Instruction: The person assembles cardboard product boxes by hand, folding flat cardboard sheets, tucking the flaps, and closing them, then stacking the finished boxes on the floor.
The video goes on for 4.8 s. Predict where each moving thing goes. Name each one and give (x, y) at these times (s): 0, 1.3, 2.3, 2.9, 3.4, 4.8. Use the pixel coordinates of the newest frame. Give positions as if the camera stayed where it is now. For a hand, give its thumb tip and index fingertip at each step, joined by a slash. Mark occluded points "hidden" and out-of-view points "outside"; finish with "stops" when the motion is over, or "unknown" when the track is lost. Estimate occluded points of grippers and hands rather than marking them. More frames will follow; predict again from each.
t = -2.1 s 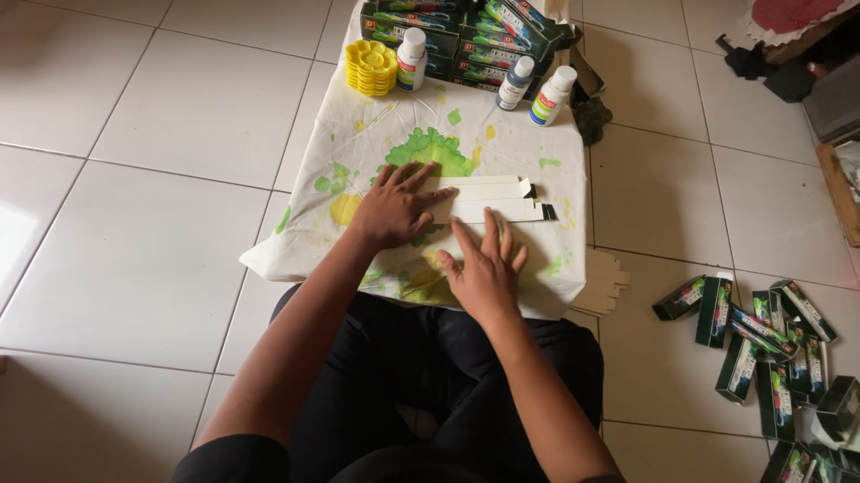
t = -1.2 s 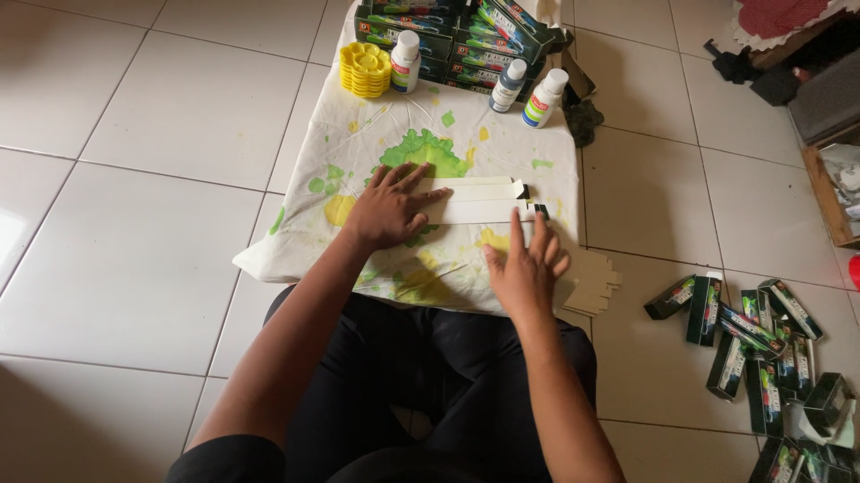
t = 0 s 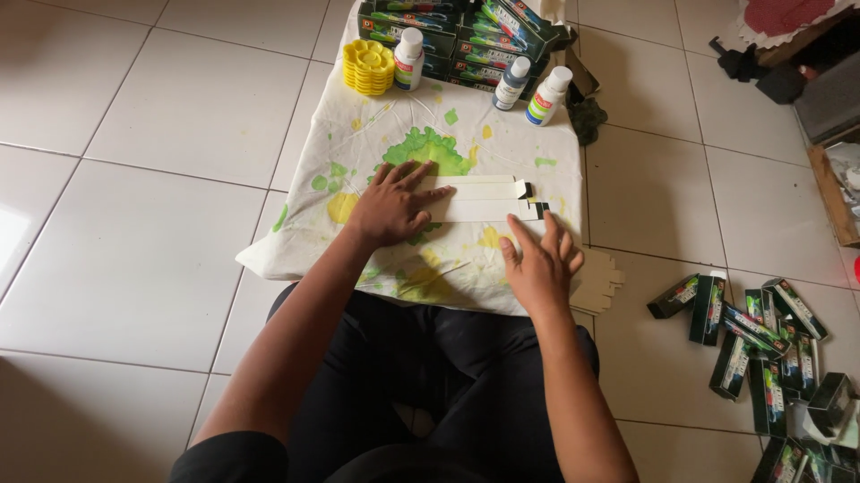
left hand: (426, 212)/(447, 191) (462, 212)/(465, 167) (456, 225)/(456, 203) (458, 239)/(458, 220) (455, 269)/(454, 238) (445, 240)/(452, 225)
right hand: (501, 240)/(508, 221) (513, 253)/(544, 212) (514, 252)/(538, 217) (519, 250)/(530, 223) (519, 249)/(528, 223) (484, 258)/(489, 234)

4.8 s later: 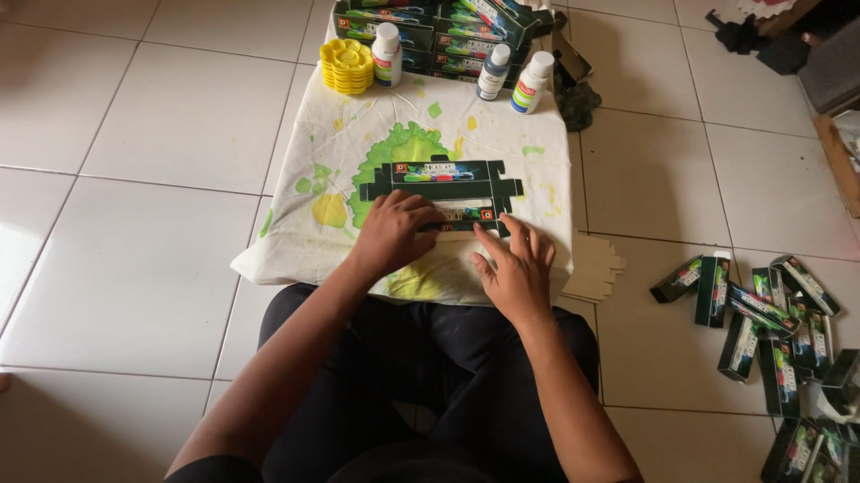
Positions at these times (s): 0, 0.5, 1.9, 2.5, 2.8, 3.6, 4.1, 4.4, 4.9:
flat dark green printed carton blank with white inside: (441, 196) (441, 178) (441, 178) (440, 177) (438, 176) (460, 188) (463, 189) stops
left hand: (433, 237)/(439, 222) (414, 232)/(431, 209) (421, 235)/(432, 207) (419, 234)/(431, 206) (418, 234)/(430, 205) (409, 225)/(437, 207) stops
right hand: (472, 254)/(476, 229) (470, 223)/(491, 193) (453, 248)/(456, 214) (461, 239)/(465, 214) (502, 215)/(509, 195) (407, 268)/(426, 236) (468, 253)/(480, 226) (495, 253)/(508, 230) (494, 259)/(488, 237)

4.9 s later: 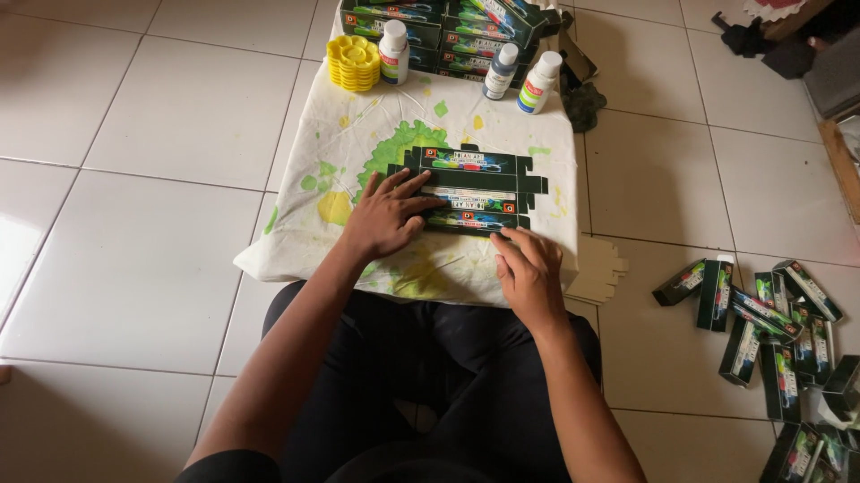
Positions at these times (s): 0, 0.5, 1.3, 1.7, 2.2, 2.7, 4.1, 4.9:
flat dark green printed carton blank with white inside: (468, 190) (465, 189) (466, 189) (467, 191) (444, 186) stops
left hand: (417, 222)/(442, 205) (436, 231)/(440, 194) (436, 231)/(440, 196) (437, 232)/(441, 195) (463, 237)/(479, 218) (466, 236)/(479, 216) stops
right hand: (496, 256)/(490, 234) (493, 252)/(516, 217) (523, 230)/(543, 196) (494, 242)/(522, 197) (484, 247)/(509, 188) (506, 221)/(494, 210) (491, 228)/(486, 217) (486, 228)/(485, 218)

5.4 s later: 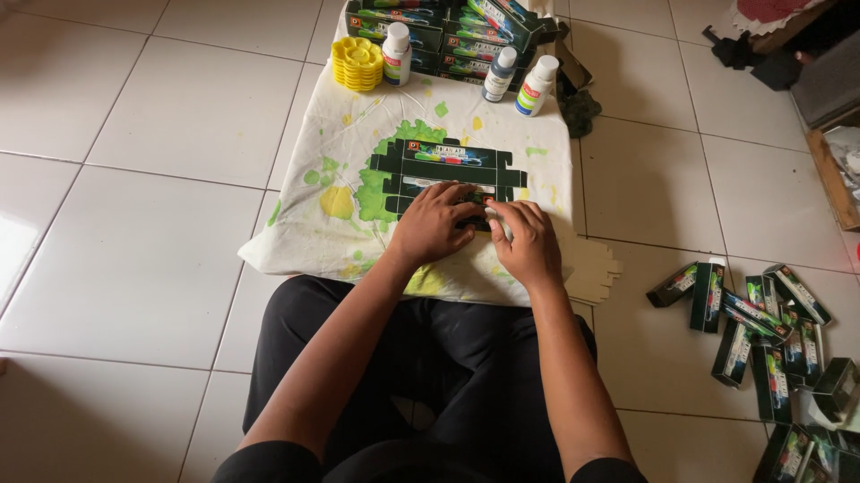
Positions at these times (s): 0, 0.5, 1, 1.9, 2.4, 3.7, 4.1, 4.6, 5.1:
left hand: (474, 233)/(476, 215) (472, 232)/(476, 213) (474, 233)/(476, 212) (476, 234)/(470, 202) (470, 216)/(465, 206) (466, 225)/(475, 189) stops

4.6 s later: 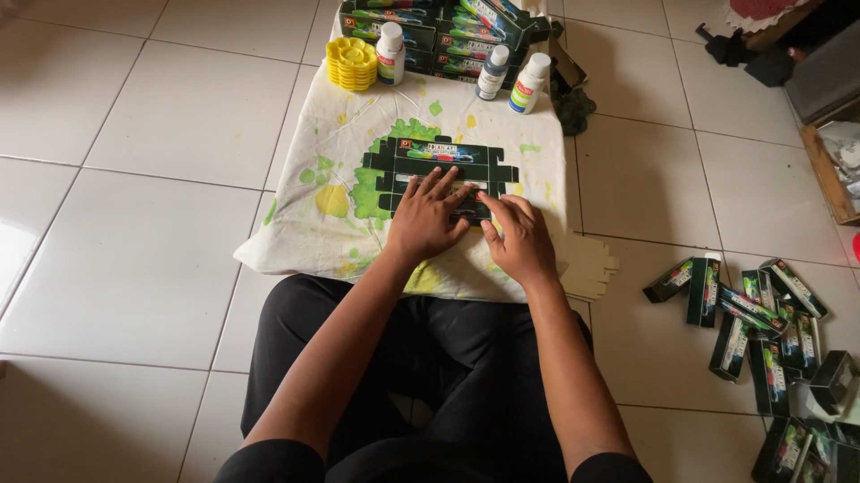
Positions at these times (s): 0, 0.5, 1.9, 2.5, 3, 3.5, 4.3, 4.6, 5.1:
right hand: (483, 222)/(480, 195) (487, 226)/(485, 218) (485, 220)/(482, 205) (483, 223)/(478, 201) (486, 228)/(482, 224) (479, 227)/(476, 199) (486, 231)/(479, 216) (477, 230)/(479, 203) (485, 233)/(481, 221)

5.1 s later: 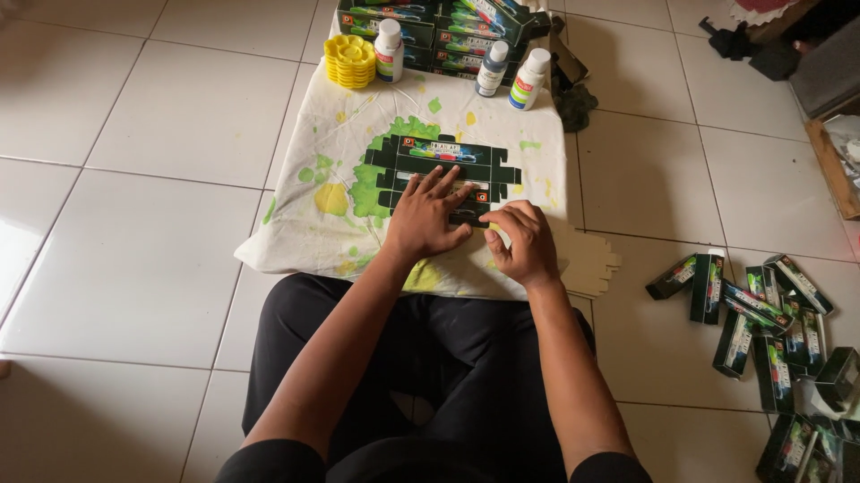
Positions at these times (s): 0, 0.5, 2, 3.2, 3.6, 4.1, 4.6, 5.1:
flat dark green printed carton blank with white inside: (443, 182) (444, 185) (428, 194) (431, 185) (424, 188) (427, 191) (424, 188) (398, 213)
left hand: (468, 231)/(471, 188) (475, 238)/(473, 191) (455, 211)/(461, 184) (443, 185)/(440, 162) (438, 187)/(432, 165) (439, 193)/(433, 170) (447, 202)/(430, 165) (441, 197)/(429, 162)
right hand: (484, 233)/(480, 221) (490, 227)/(486, 202) (474, 229)/(478, 207) (459, 234)/(459, 217) (455, 255)/(450, 227) (460, 229)/(457, 223) (464, 221)/(471, 196) (457, 191)/(475, 163)

